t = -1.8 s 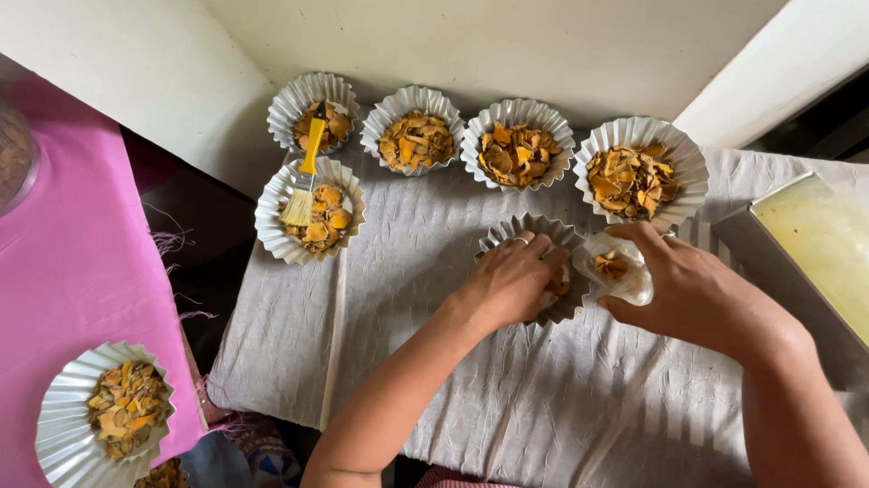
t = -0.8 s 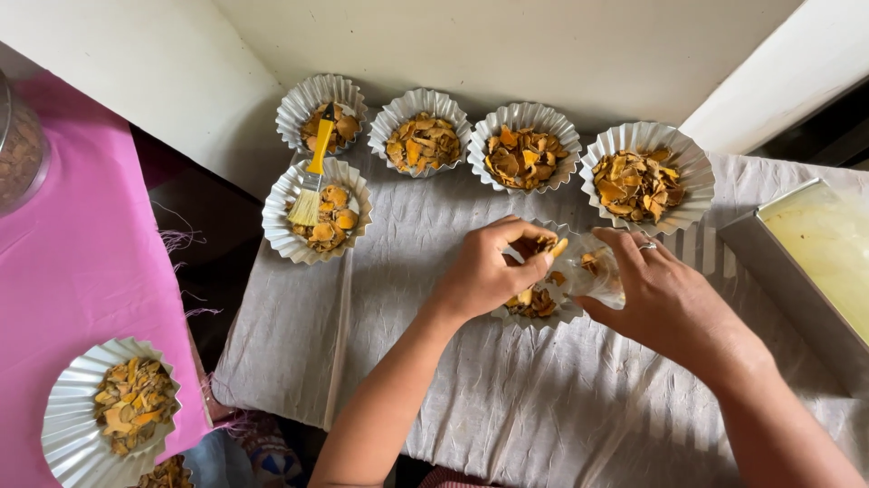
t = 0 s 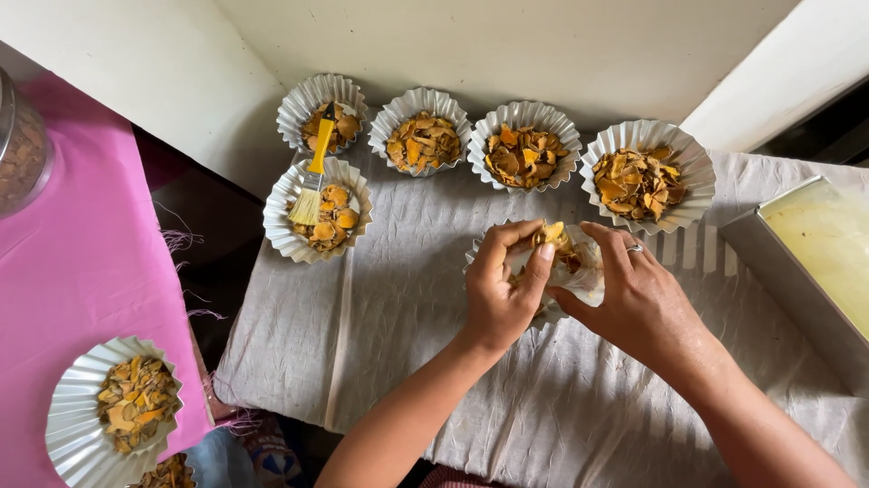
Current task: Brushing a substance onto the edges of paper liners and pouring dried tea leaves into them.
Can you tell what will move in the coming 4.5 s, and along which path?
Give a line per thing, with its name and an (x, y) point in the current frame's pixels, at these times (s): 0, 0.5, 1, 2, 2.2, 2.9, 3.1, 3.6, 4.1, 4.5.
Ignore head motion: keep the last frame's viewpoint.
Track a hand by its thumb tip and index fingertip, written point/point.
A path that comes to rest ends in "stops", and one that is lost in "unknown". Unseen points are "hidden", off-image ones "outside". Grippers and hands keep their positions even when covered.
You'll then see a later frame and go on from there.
small clear plastic bag: (578, 264) (573, 264) (574, 264) (636, 277) (637, 277) (626, 269) (623, 270) (613, 281) (630, 261) (633, 264)
fluted metal mold: (524, 274) (524, 274) (524, 274) (555, 274) (556, 284) stops
handful of dried orange slices: (551, 239) (561, 258) hidden hidden hidden hidden hidden hidden hidden hidden
left hand: (546, 252)/(540, 228) (550, 270)/(552, 247) (564, 302)/(575, 260) (536, 304)/(558, 272) (543, 311)/(553, 296) (557, 293)/(557, 300) (553, 289)/(561, 281) (603, 263)/(595, 246) (520, 290)/(555, 255) (534, 290)/(543, 293)
right hand: (557, 297)/(587, 225) (554, 292)/(578, 228) (571, 318)/(578, 228) (623, 325)/(643, 227) (624, 326)/(641, 227) (615, 310)/(618, 222) (612, 308)/(615, 223) (594, 311)/(604, 229) (616, 306)/(634, 211) (619, 303)/(630, 212)

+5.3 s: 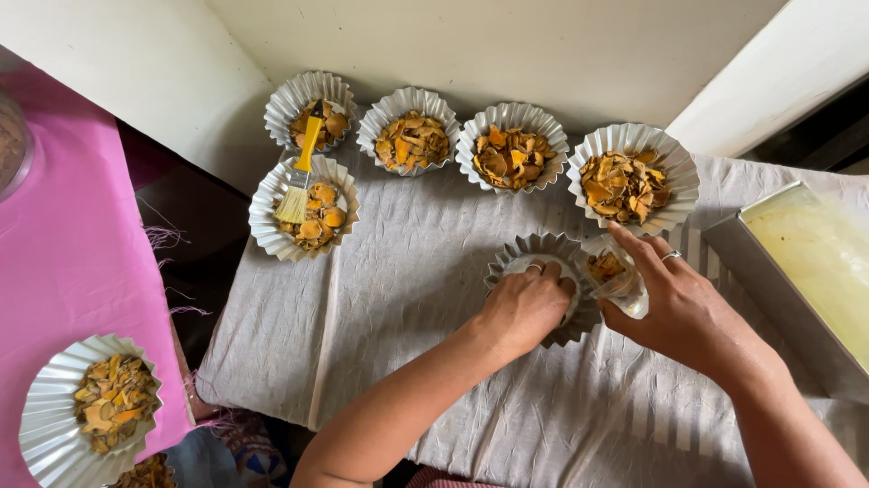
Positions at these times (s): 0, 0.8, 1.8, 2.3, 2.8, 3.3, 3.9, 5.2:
small clear plastic bag: (612, 272) (604, 276) (642, 265) (633, 268) (633, 276) (623, 283) (609, 280) (624, 276)
left hand: (551, 302)/(563, 291) (590, 263)/(592, 238) (502, 316)/(530, 304) (549, 305)/(565, 288) (551, 309)/(552, 305) (547, 285)/(558, 282) (611, 295)/(607, 266) (538, 304)/(555, 298)
right hand: (603, 309)/(607, 225) (590, 318)/(602, 228) (626, 306)/(648, 230) (623, 310)/(640, 229) (623, 316)/(627, 236) (613, 319)/(615, 238) (596, 321)/(604, 234) (617, 316)/(628, 228)

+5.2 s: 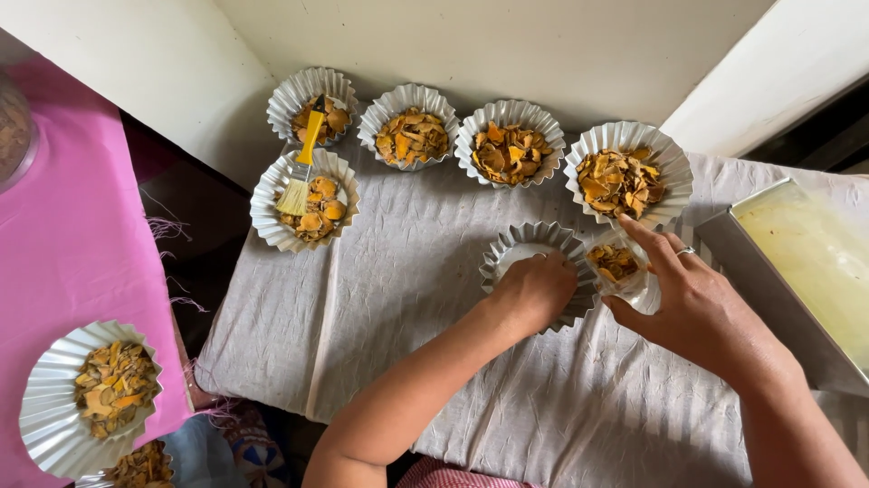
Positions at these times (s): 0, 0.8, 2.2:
small clear plastic bag: (616, 264) (600, 268) (608, 282)
left hand: (533, 296)/(550, 290) (613, 309)/(591, 250) (601, 253)/(601, 219)
right hand: (609, 303)/(620, 218) (594, 320)/(617, 222) (645, 245)/(623, 221)

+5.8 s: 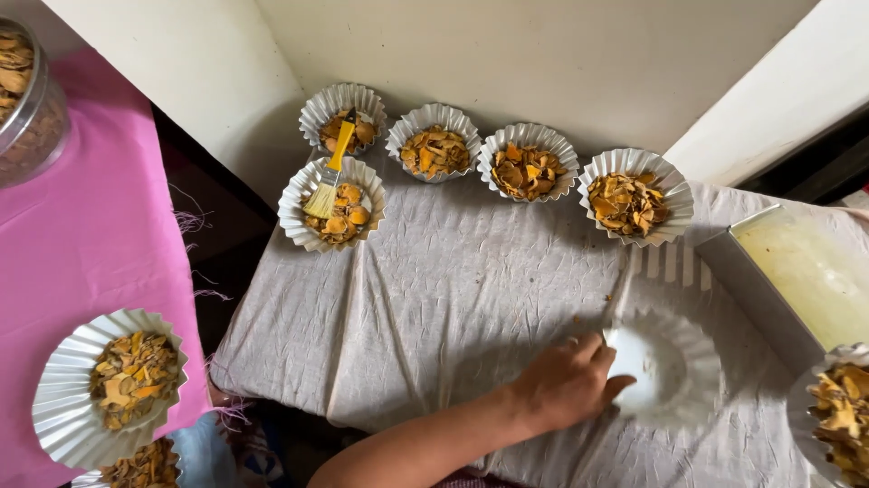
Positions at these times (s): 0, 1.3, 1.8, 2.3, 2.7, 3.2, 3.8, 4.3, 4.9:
fluted metal mold: (657, 369) (654, 294) stops
fluted metal mold: (110, 386) (110, 386) (111, 388) (354, 300) (411, 271) (428, 243) stops
yellow-handled brush: (334, 165) (334, 165) (334, 165) (334, 165) (334, 165) (334, 165) (334, 165) (329, 157) (318, 131)
left hand: (636, 381)/(610, 358) (497, 312)/(506, 287) (197, 376)/(146, 356) (382, 358)/(387, 310) (410, 329)/(444, 290) (430, 294)/(462, 263) (522, 321)/(534, 281) (375, 184)/(368, 162) (337, 135)/(325, 146)

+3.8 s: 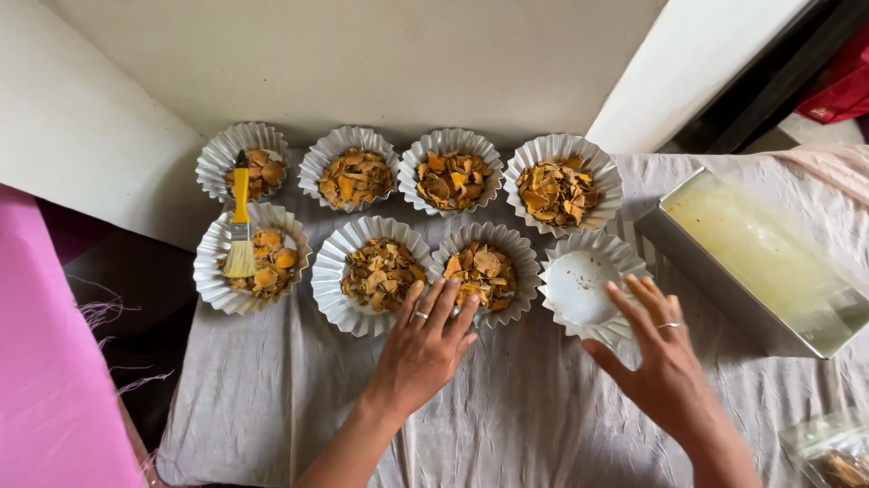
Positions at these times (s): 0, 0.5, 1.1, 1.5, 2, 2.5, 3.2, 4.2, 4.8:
yellow-handled brush: (240, 217) (234, 211) (210, 189) (342, 270) (416, 279) (397, 276) (403, 281) (407, 279) (413, 282)
dried orange slice: hidden hidden hidden hidden (506, 270) (560, 325) stops
dried orange slice: hidden hidden hidden hidden hidden hidden (473, 281) (535, 281) (535, 281)
left hand: (474, 339)/(477, 297) (289, 230)/(276, 209) (227, 193)/(220, 206) (371, 260)/(358, 256) (451, 272)/(438, 270) (420, 267)/(405, 261) (427, 269)/(408, 257) (428, 275)/(417, 260) (433, 271)/(417, 256)
right hand: (591, 352)/(607, 285) (678, 353)/(701, 306) (520, 268)/(517, 244) (480, 266)/(487, 261) (529, 273)/(527, 259) (562, 293)/(568, 260) (495, 288)/(490, 272) (574, 281)/(576, 239) (484, 265)/(492, 260)

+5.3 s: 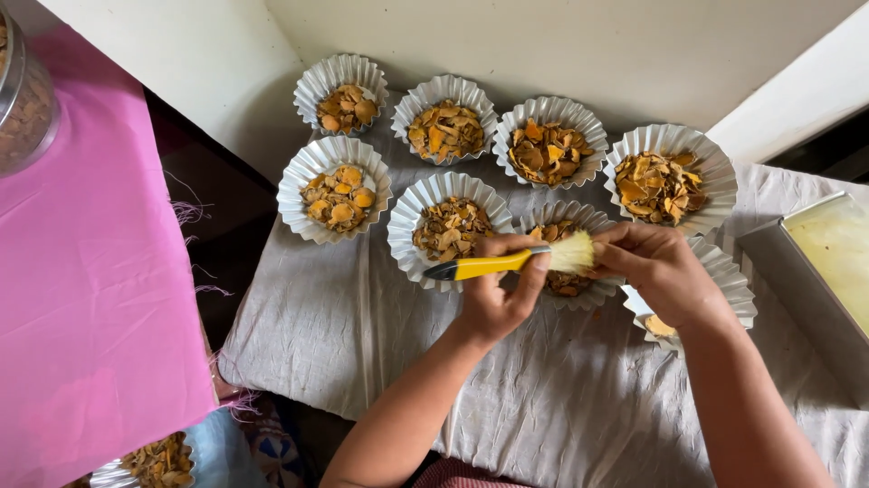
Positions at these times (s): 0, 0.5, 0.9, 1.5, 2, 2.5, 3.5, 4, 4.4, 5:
yellow-handled brush: (512, 260) (503, 259) (499, 255) (505, 261) (499, 248) (490, 246) (499, 250) (485, 247) (493, 251) (504, 252)
dried orange slice: hidden hidden hidden (588, 254) (624, 241) hidden hidden hidden hidden hidden
dried orange slice: hidden hidden hidden hidden hidden hidden hidden hidden (563, 243) (639, 257)
left hand: (540, 260)/(530, 245) (533, 260)/(524, 244) (527, 252)/(516, 236) (539, 257)/(525, 244) (529, 247)/(521, 234) (517, 241)/(504, 226) (526, 244)/(522, 231) (509, 237)/(498, 223) (523, 241)/(511, 227) (533, 254)/(533, 244)
right hand: (601, 253)/(588, 248) (672, 281)/(671, 268) (613, 280)/(613, 260) (595, 253)/(590, 243) (634, 253)/(634, 236) (622, 266)/(616, 246) (680, 290)/(683, 272) (533, 249)/(542, 239) (565, 254)/(571, 241) (650, 281)/(649, 264)

